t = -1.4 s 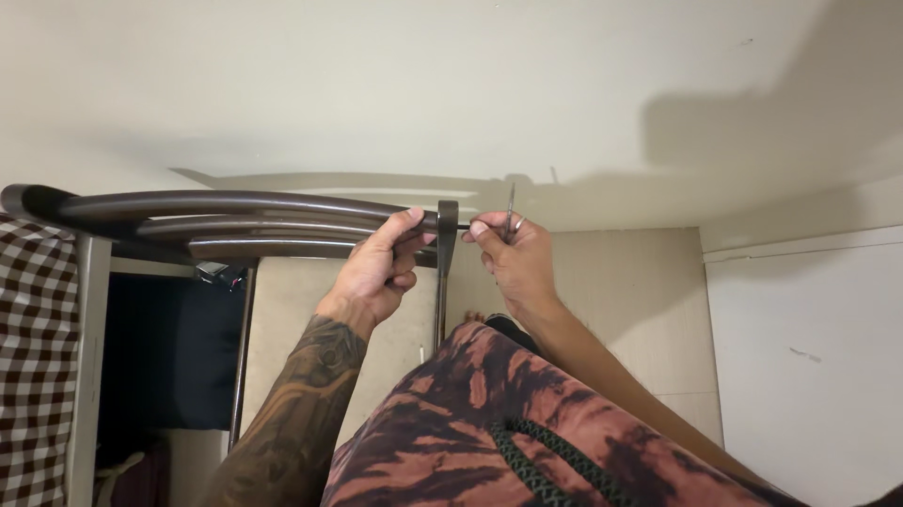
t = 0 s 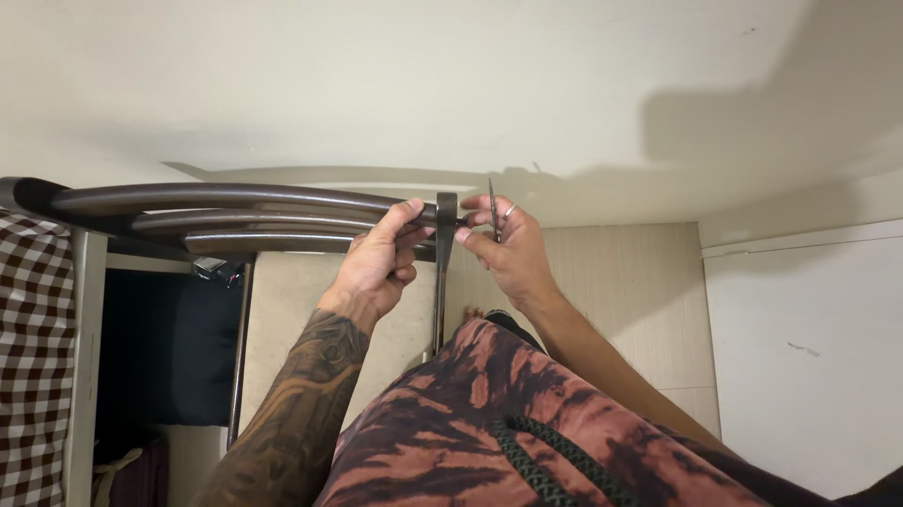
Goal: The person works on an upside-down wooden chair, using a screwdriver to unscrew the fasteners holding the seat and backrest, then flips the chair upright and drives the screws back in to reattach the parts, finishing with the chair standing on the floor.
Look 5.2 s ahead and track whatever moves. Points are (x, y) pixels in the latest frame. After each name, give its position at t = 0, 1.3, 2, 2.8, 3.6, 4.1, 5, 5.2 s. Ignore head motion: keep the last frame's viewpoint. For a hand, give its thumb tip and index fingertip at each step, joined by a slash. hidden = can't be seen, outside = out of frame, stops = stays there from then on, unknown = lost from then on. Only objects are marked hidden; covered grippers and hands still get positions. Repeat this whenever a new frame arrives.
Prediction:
right hand: (463, 234)/(465, 211) (464, 228)/(465, 216) (467, 227)/(466, 214) (466, 228)/(466, 205) (465, 224)/(464, 210) (462, 220)/(461, 216) (494, 222)/(488, 201) (505, 211)/(504, 202)

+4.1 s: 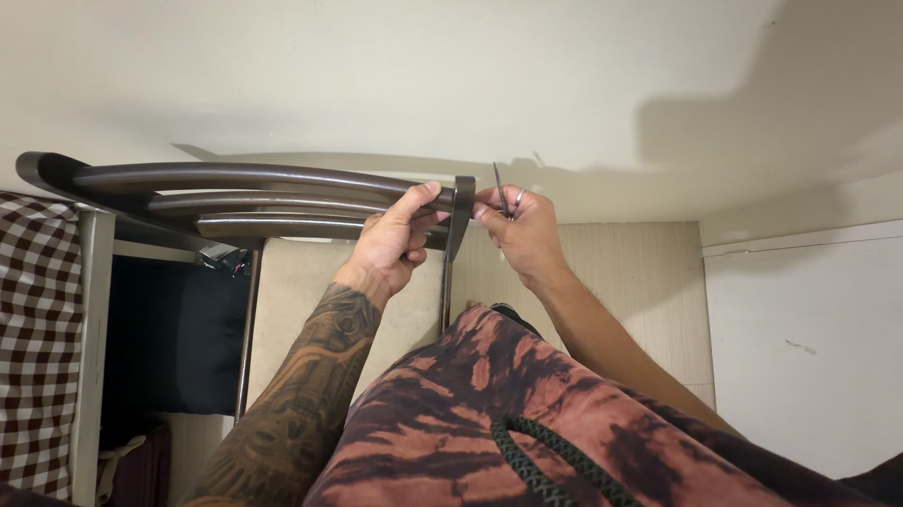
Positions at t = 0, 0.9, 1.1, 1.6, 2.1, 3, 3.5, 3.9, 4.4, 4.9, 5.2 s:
thin metal screwdriver: (501, 193) (508, 200) (513, 194) (557, 190) (552, 206) (501, 196) (503, 197) (504, 197) (493, 196) stops
right hand: (474, 207)/(473, 204) (505, 210)/(500, 190) (517, 199)/(515, 191) (578, 199)/(574, 198) (559, 216)/(549, 208) (508, 195)/(512, 196) (504, 203)/(511, 196) (498, 201)/(507, 195) (497, 195)/(500, 192) stops

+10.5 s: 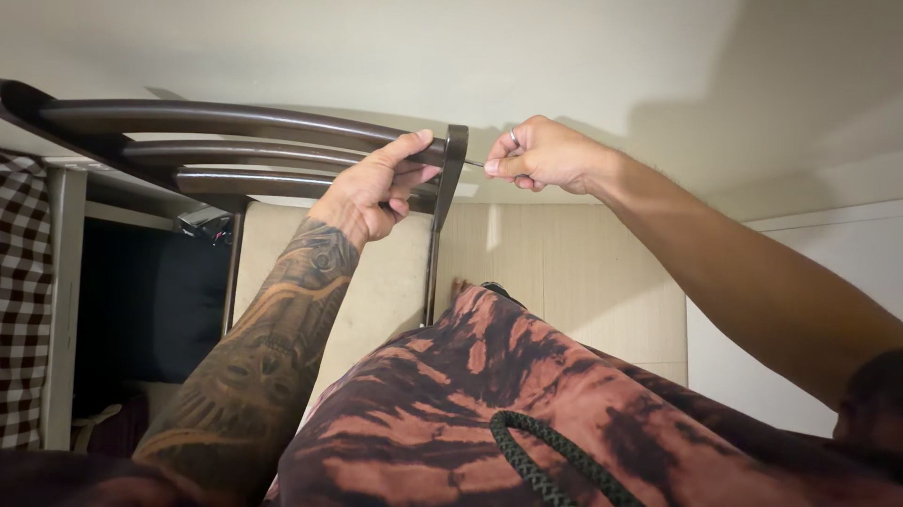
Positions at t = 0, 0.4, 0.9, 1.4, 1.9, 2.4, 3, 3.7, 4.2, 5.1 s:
thin metal screwdriver: (481, 165) (485, 170) (488, 152) (491, 152) (491, 148) (482, 151) (482, 151) (481, 150) (481, 148) (497, 147)
long black screw: hidden (465, 162) (459, 148) (461, 150) (459, 145) (461, 148) (462, 148) hidden hidden hidden
left hand: (426, 136)/(423, 149) (419, 125)/(425, 147) (417, 117)/(423, 139) (420, 116)/(424, 141) (421, 114)/(426, 142) (422, 114)/(427, 139) (424, 114)/(428, 142) stops
right hand: (489, 169)/(493, 175) (493, 173)/(496, 182) (497, 160)/(502, 154) (493, 158)/(498, 153) (494, 153)/(497, 151) (495, 149)/(492, 147) (488, 157)/(497, 151) (485, 147)/(490, 147) (484, 146)/(491, 146) (494, 155)/(498, 140)

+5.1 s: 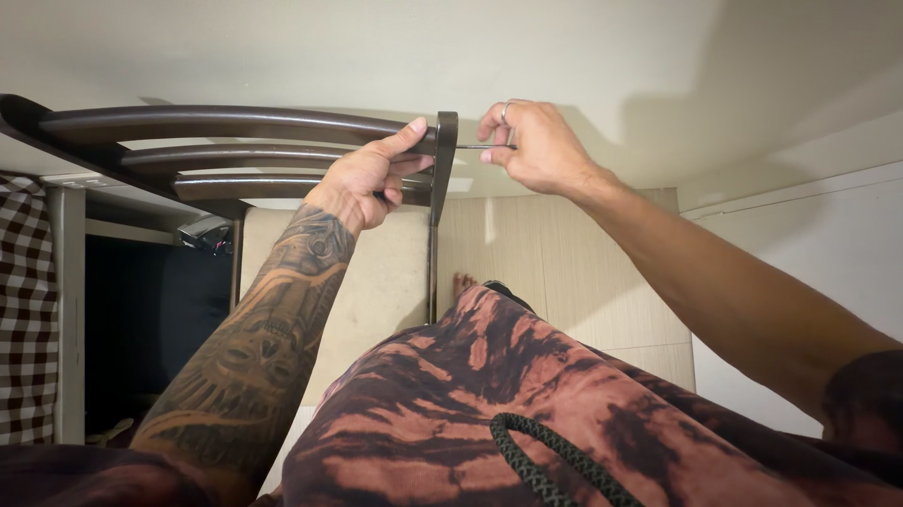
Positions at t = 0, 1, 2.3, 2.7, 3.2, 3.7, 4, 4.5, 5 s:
thin metal screwdriver: (488, 146) (474, 150) (469, 146) (479, 164) (537, 213) (566, 244) (553, 231) (556, 210) (517, 185)
long black screw: hidden hidden hidden hidden hidden hidden (521, 250) (516, 215) (481, 194)
bunch of black screws: hidden hidden hidden hidden (389, 205) (437, 251) (513, 250) (464, 258) hidden
left hand: (418, 120)/(424, 139) (420, 120)/(426, 142) (418, 117)/(423, 145) (422, 119)/(425, 141) (419, 137)/(427, 172) (452, 223)/(457, 226) (509, 219)/(525, 202) (458, 214)/(463, 213) (434, 187)/(430, 205)
right hand: (485, 155)/(488, 140) (481, 155)/(486, 153) (471, 147)/(464, 157) (485, 168)/(465, 172) (542, 213)/(534, 208) (569, 254)/(558, 247) (534, 251)/(531, 248) (535, 219)/(533, 218) (496, 198)/(496, 195)

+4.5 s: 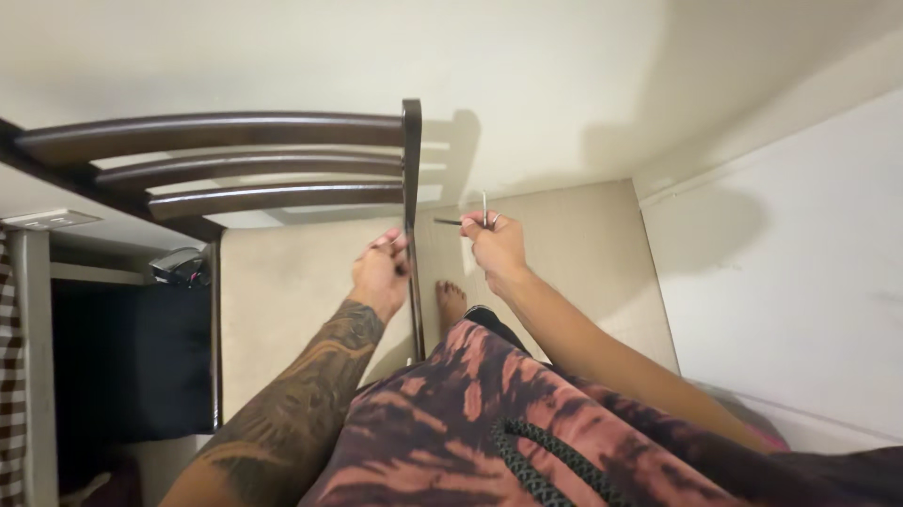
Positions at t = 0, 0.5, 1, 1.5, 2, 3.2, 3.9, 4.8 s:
thin metal screwdriver: (485, 213) (448, 191) (435, 192) (427, 194) (422, 195) (421, 199) (423, 195) (420, 189)
long black screw: (447, 221) (414, 203) (406, 206) (407, 205) hidden hidden hidden hidden
left hand: (388, 226)/(396, 224) (362, 201)/(360, 219) (367, 198)/(364, 211) (372, 196)/(369, 211) (373, 195)/(373, 208) (371, 192)/(364, 209) stops
right hand: (466, 223)/(465, 223) (429, 206)/(429, 203) (419, 203)/(418, 204) (415, 204)/(414, 206) (402, 204)/(407, 201) (402, 197)/(407, 196) stops

